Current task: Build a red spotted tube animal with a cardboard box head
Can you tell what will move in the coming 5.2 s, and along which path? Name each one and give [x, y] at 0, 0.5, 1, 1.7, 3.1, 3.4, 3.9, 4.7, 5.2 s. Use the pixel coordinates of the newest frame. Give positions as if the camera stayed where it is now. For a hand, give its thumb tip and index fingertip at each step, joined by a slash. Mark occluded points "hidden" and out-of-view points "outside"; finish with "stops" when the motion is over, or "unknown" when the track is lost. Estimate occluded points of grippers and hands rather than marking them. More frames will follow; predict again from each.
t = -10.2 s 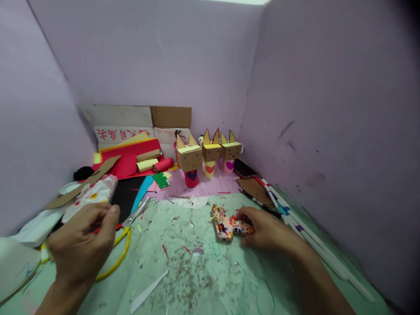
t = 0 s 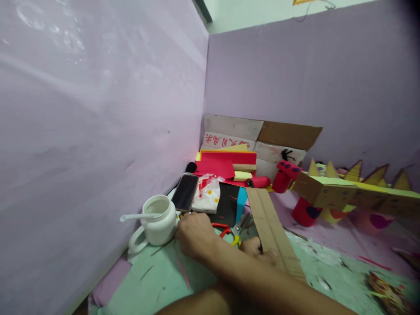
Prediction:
floral hot glue gun: [388, 293] [388, 293] [388, 293] [388, 293] [388, 293] [388, 293] [388, 293] outside outside
long cardboard strip: hidden hidden [284, 273] [285, 274] [406, 299] [348, 306] outside outside outside
small green-backed cardboard piece: hidden hidden [191, 201] [323, 260] [280, 263] [265, 253] [289, 290] [285, 299] [282, 298]
right hand: [180, 238]/[182, 236] [186, 228]/[186, 231] [211, 190]/[211, 199] outside outside [353, 289]/[348, 305] [346, 298]/[328, 289] outside outside

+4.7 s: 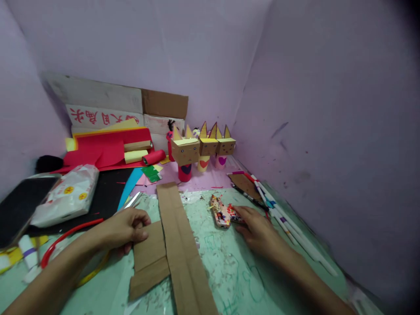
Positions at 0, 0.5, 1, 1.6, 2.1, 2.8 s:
floral hot glue gun: [224, 213] [231, 194] [239, 178] [234, 177] [227, 179] [241, 182]
left hand: [153, 235]/[148, 231] [154, 234]/[149, 231] [156, 234]/[149, 231] [156, 233]/[148, 232] [156, 232]/[148, 232] [147, 244]/[154, 222]
right hand: [240, 223]/[231, 207] [240, 206]/[234, 194] [241, 183]/[241, 187] [236, 181]/[236, 185] [236, 184]/[236, 185] [174, 292]/[172, 230]

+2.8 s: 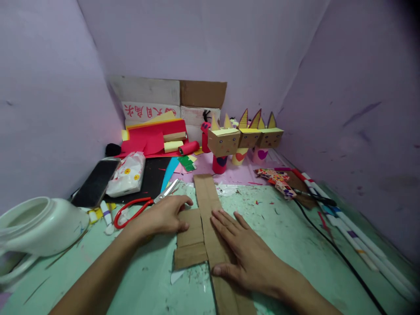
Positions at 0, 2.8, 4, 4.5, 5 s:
small green-backed cardboard piece: [190, 239] [204, 283] stops
blue-backed cardboard piece: [299, 188] [271, 179] [212, 222] [217, 200] [207, 197]
left hand: [187, 226]/[191, 207] [199, 205]/[194, 201] [212, 217]/[211, 214] [221, 227]/[217, 203] [208, 204]/[212, 200]
right hand: [214, 275]/[209, 218] [304, 151]/[293, 149] [220, 226]/[216, 220] [221, 216]/[217, 208] [231, 204]/[224, 198]

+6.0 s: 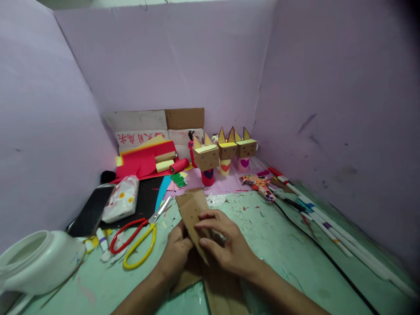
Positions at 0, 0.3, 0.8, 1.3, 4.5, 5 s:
blue-backed cardboard piece: [196, 220] [195, 222] [195, 220] [200, 239] hidden hidden
brown cardboard tube: [165, 157] [165, 157] [165, 157] [165, 157] hidden [142, 133]
left hand: [203, 236]/[203, 219] [205, 240]/[206, 222] [179, 214]/[184, 215] [183, 216]/[182, 224] unknown
right hand: [203, 241]/[196, 228] [199, 255]/[198, 231] [211, 244]/[201, 230] [205, 234]/[210, 240] unknown

